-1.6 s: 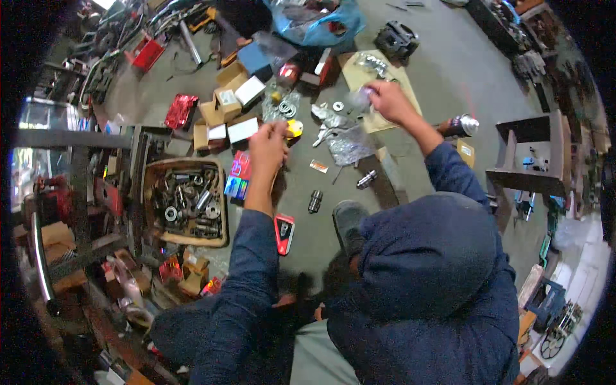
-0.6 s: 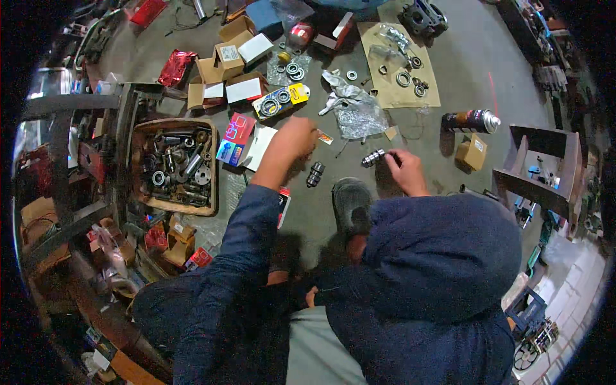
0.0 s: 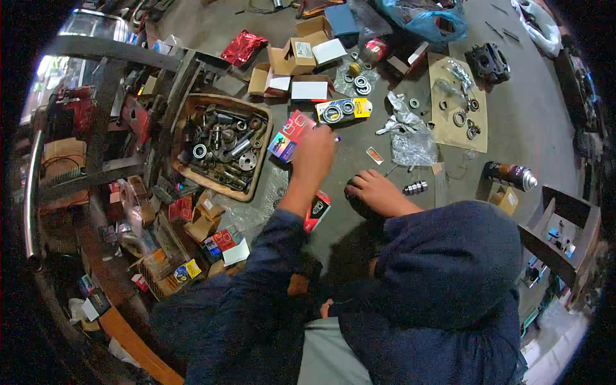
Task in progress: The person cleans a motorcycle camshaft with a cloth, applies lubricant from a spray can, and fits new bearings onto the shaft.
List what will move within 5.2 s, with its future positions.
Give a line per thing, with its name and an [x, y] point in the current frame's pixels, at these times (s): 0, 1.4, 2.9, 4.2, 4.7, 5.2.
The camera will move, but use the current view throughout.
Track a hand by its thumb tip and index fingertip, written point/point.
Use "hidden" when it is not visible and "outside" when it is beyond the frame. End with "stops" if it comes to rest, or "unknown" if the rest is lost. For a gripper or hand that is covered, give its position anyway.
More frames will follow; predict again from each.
steel camshaft: [352, 191] [375, 199] hidden [424, 178] [421, 178] [431, 177]
wide steel ball bearing: [332, 114] [328, 114] [414, 146] [337, 102] [339, 108] [356, 118]
left hand: [327, 139]/[325, 139] [333, 127]/[327, 115] [401, 143]/[407, 133] [321, 102]/[339, 98] [315, 107]/[343, 103] [338, 119]/[359, 111]
right hand: [359, 196]/[349, 187] [369, 208]/[371, 188] [432, 154]/[415, 151] [421, 153]/[406, 155] [418, 148]/[400, 153] [429, 144]/[408, 150]

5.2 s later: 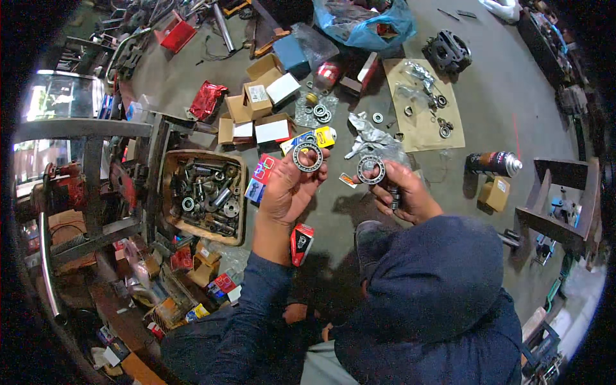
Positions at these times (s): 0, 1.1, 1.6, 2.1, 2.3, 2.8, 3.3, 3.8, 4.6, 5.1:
steel camshaft: [394, 197] [394, 198] [392, 198] [390, 196] [389, 198] [392, 197] [393, 200] [391, 200] [392, 180] [385, 185]
wide steel ball bearing: [307, 157] [323, 167] [330, 168] [334, 169] [332, 169] [330, 169] [329, 170] stops
shiny steel ball bearing: [371, 169] [374, 175] [372, 174] [366, 175] [366, 175] [369, 176] [371, 177] [370, 178] [365, 175] [348, 176]
left hand: [289, 163]/[313, 147] [310, 177]/[325, 159] [329, 185]/[331, 153] [344, 183]/[328, 155] [344, 182]/[327, 155] [341, 183]/[322, 152] [344, 185]/[324, 152] [344, 187]/[325, 153] [333, 175]/[332, 155] [328, 177]/[328, 158]
right hand: [389, 162]/[370, 173] [394, 164]/[381, 178] [393, 165]/[375, 177] [385, 167]/[371, 175] [386, 168]/[369, 174] [388, 169]/[370, 171] [391, 173]/[365, 164] [390, 177]/[359, 167] [366, 193]/[367, 159] [356, 191]/[353, 173]

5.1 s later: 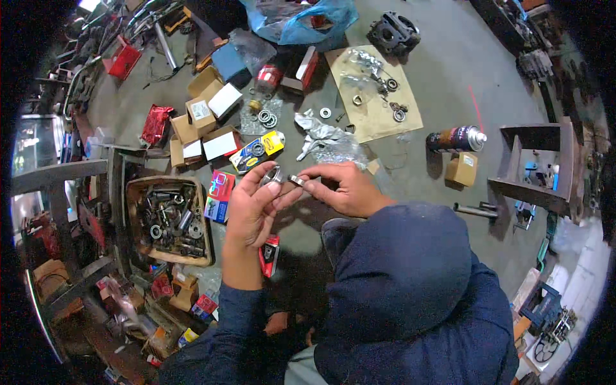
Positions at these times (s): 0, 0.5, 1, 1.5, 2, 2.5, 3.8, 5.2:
steel camshaft: [336, 184] [332, 189] [329, 194] [327, 197] [327, 197] [332, 203] [339, 179] [333, 182]
wide steel ball bearing: [271, 177] [257, 172] [260, 173] [261, 174] [265, 181] hidden hidden [244, 177]
shiny steel ball bearing: [297, 180] [301, 173] [303, 172] [301, 175] [300, 178] [309, 179] [291, 184] [314, 177]
left hand: [275, 186]/[274, 166] [265, 177]/[262, 159] [279, 181]/[262, 159] [281, 180]/[264, 159] [265, 170]/[263, 162] [293, 184]/[308, 179] [271, 175]/[290, 191] [254, 179]/[244, 165]
right hand: [308, 194]/[302, 177] [311, 176]/[308, 180] [316, 172]/[309, 181] [314, 174]/[308, 184] [316, 173]/[307, 185] [314, 185]/[311, 184] [326, 165]/[325, 174] [314, 193]/[314, 165]

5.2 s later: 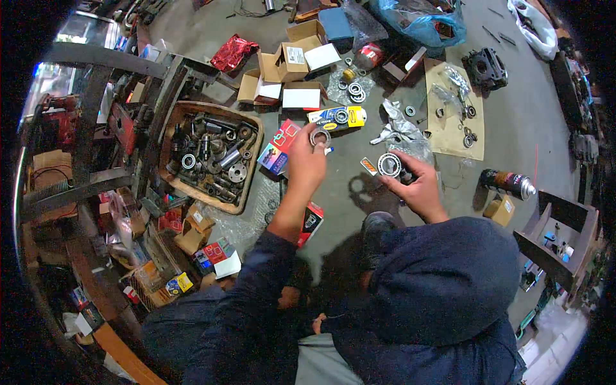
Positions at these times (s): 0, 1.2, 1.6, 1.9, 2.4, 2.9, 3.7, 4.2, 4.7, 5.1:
steel camshaft: [405, 176] [422, 181] [407, 180] [413, 169] [423, 157] [418, 160] [404, 163] [367, 165] [336, 161] [339, 141]
wide steel ball bearing: [320, 138] [319, 121] stops
shiny steel ball bearing: [389, 165] [407, 169] [389, 170] [385, 164] [388, 160] [401, 160] [389, 162] [365, 163] [332, 147] [330, 129]
left hand: [322, 144]/[316, 127] [325, 122]/[313, 111] [367, 150]/[388, 166] [368, 154]/[385, 161] [383, 163]/[389, 153] [396, 178]/[390, 145] [389, 182]/[387, 146] [375, 180]/[365, 150] [340, 162]/[339, 152] [358, 149]/[353, 140]
right hand: [385, 179]/[392, 153] [399, 185]/[410, 158] [385, 187]/[395, 157] [407, 177]/[410, 141] [423, 167]/[431, 144] [414, 171]/[422, 149] [410, 173]/[412, 150] [381, 151]/[359, 165] [377, 165]/[356, 180] [370, 156]/[358, 116]

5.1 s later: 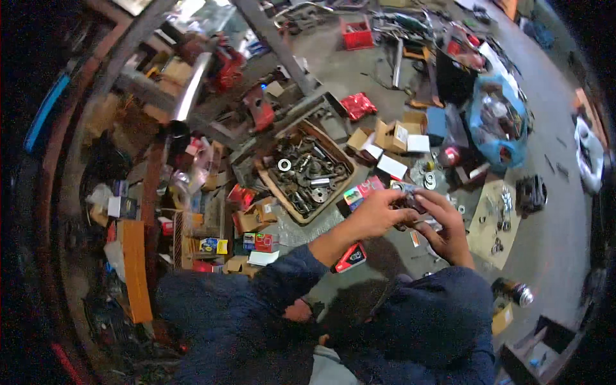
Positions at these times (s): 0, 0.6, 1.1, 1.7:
steel camshaft: [408, 203] [270, 88] [231, 126] [246, 118]
shiny steel ball bearing: [406, 193] [304, 149] [234, 124] [254, 118]
left hand: [417, 212]/[415, 207] [264, 97]/[266, 88] [221, 122]/[232, 115] [247, 110]/[256, 107]
right hand: [422, 219]/[425, 191] [280, 90]/[292, 91] [362, 124]/[366, 128] [401, 199]/[404, 182]

